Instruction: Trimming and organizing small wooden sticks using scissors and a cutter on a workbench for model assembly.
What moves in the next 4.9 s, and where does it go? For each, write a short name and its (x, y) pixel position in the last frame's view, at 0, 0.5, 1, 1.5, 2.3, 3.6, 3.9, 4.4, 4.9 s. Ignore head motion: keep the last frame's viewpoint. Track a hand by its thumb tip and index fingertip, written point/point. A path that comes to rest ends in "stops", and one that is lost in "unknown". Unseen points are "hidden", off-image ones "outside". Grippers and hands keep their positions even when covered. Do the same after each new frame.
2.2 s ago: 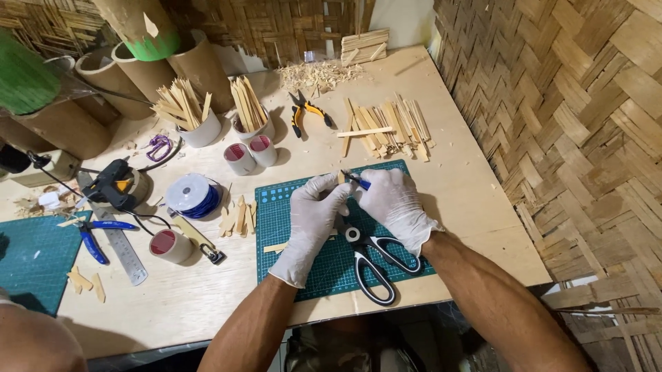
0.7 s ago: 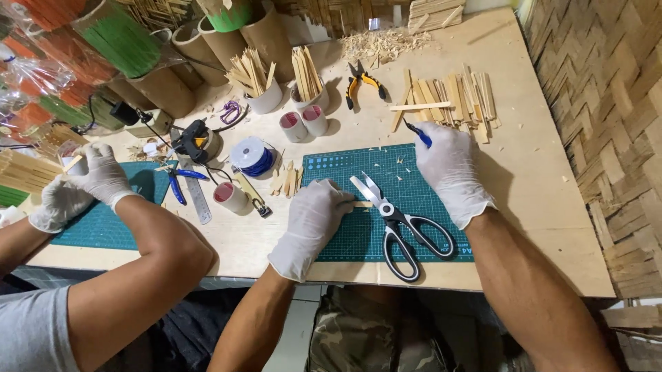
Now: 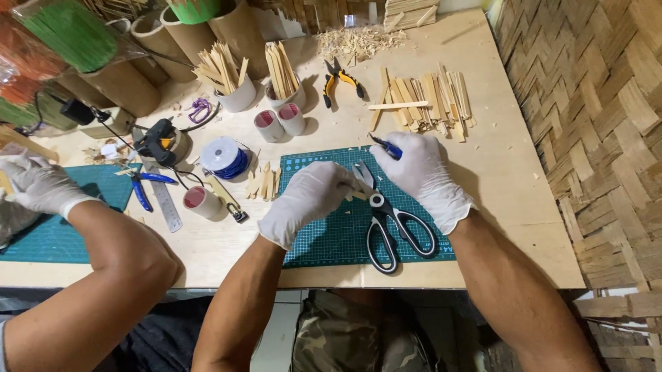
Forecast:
blue-handled cutter: (389, 148) (395, 138) (399, 137) (407, 130) (387, 149) (379, 160) stops
short wooden stick: (353, 186) (356, 158) (355, 149) (362, 155) (346, 148) (356, 152) stops
short wooden stick: (358, 195) (338, 190) stops
left hand: (352, 189)/(361, 188) (346, 164)/(345, 153) (349, 153)/(346, 135) (356, 169)/(359, 157) (358, 153)/(360, 151) (359, 161)/(356, 145) stops
right hand: (373, 148)/(385, 151) (367, 153)/(369, 163) (365, 153)/(365, 152) (370, 144)/(374, 138) (372, 147)/(373, 140) (380, 164)/(373, 151) (382, 166)/(375, 152) stops

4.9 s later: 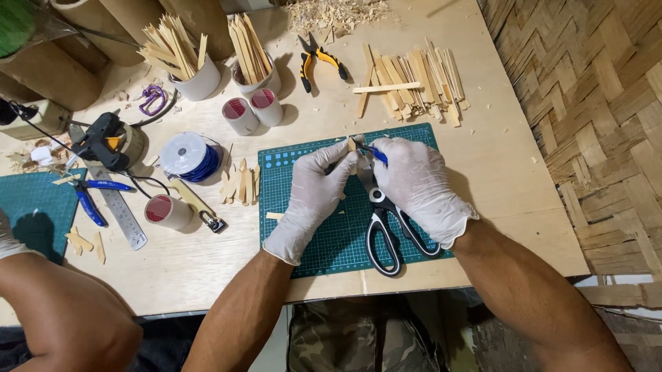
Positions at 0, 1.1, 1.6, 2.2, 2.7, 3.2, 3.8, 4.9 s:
blue-handled cutter: (374, 153) (369, 148) (383, 137) (387, 139) (376, 144) (371, 146) stops
right hand: (375, 158)/(372, 145) (362, 152)/(377, 154) (369, 144)/(379, 146) (370, 144)/(377, 134) (366, 144)/(363, 132) (368, 150)/(365, 139) stops

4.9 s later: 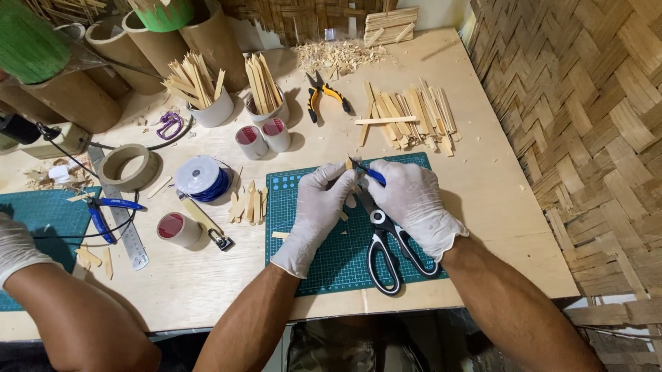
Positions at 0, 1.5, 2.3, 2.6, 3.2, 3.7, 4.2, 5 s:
blue-handled cutter: (370, 174) (371, 172) (388, 159) (393, 157) (396, 152) (393, 159) (383, 172) (388, 159)
short wooden stick: (350, 165) (351, 167) (325, 153) (287, 169) hidden hidden hidden hidden
short wooden stick: (343, 216) (343, 216) (343, 216) (343, 216) (347, 209) (356, 182) (361, 185) (346, 167)
left hand: (355, 174)/(357, 164) (356, 173)/(355, 162) (324, 153)/(326, 151) (293, 172)/(288, 169) (338, 208)/(346, 196) (339, 185)/(339, 181) (352, 183)/(353, 170) (352, 165)/(353, 148)
right hand: (366, 174)/(369, 167) (365, 178)/(379, 178) (374, 159)/(378, 151) (384, 158)/(383, 146) (386, 154)/(389, 144) (368, 176)/(372, 175) (366, 184)/(369, 184) (361, 164)/(371, 176)

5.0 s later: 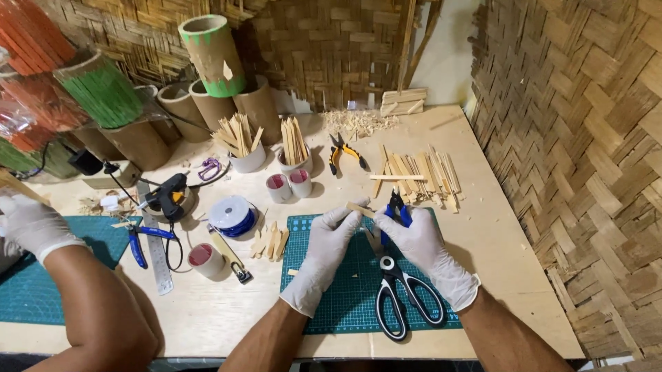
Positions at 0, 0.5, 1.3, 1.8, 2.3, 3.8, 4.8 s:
blue-handled cutter: (396, 210) (392, 216) (386, 225) (384, 227) (386, 227) (382, 220) (383, 220)
short wooden stick: (360, 210) (358, 209) (365, 212) (365, 213) (364, 214) (375, 210) (378, 216)
left hand: (364, 213)/(366, 199) (366, 215)/(366, 201) (368, 223)/(368, 212) (366, 225)/(365, 213) (368, 226)/(370, 215) (367, 220)/(368, 210) (371, 220)/(375, 211)
right hand: (372, 213)/(380, 224) (383, 219)/(386, 207) (380, 226)/(378, 216) (382, 229)/(380, 218) (380, 229)/(385, 226) (374, 220)/(383, 218) (380, 220)/(387, 220)

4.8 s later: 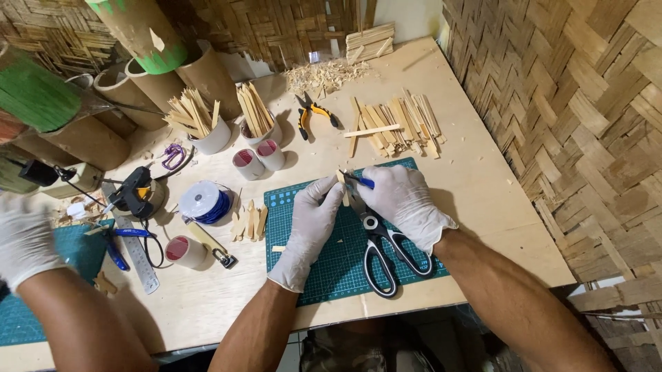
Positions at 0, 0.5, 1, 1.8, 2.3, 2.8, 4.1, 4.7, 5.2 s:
blue-handled cutter: (362, 181) (380, 161) (378, 164) (362, 181) (360, 183) (360, 182) (361, 181) (362, 174) (378, 156)
short wooden stick: (342, 183) (343, 189) (338, 181) (333, 178) (335, 180) (334, 181) (336, 180) (336, 176) (299, 163)
left hand: (347, 183)/(351, 174) (346, 187)/(355, 177) (344, 186)/(344, 170) (341, 185)/(338, 171) (343, 188)/(344, 182) (344, 188)/(345, 185) (345, 185)/(342, 173) (343, 183)/(343, 179) (297, 167)/(297, 159)
right hand: (359, 182)/(366, 179) (365, 164)/(374, 165) (365, 167)/(360, 169) (355, 186)/(352, 176) (358, 187)/(355, 176) (358, 187)/(357, 176) (356, 185)/(368, 181) (352, 175)/(357, 169) (371, 159)/(366, 146)

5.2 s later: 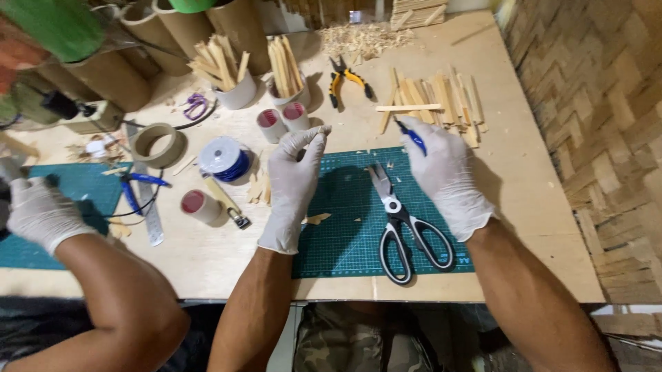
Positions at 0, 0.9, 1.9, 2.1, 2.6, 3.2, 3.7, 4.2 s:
blue-handled cutter: (412, 135) (415, 133) (411, 135) (411, 133) (405, 140) (409, 143) (395, 151) (393, 154)
short wooden stick: (326, 130) (283, 177) stops
short wooden stick: (294, 217) (294, 217) (322, 179) (328, 171) (356, 144) (379, 153) (363, 143) (367, 146)
left hand: (323, 134)/(324, 125) (302, 257)/(293, 254) (315, 215)/(313, 212) (332, 182)/(328, 166) (357, 140)/(344, 113) (393, 168)/(388, 149) (361, 155)/(365, 128) (372, 154)/(371, 143)
right hand: (403, 138)/(400, 122) (405, 136)/(405, 122) (398, 139)/(408, 136) (395, 137)/(402, 134) (381, 149)/(384, 146) (387, 147)/(390, 151) (380, 149)/(380, 141) (380, 153)/(380, 145)

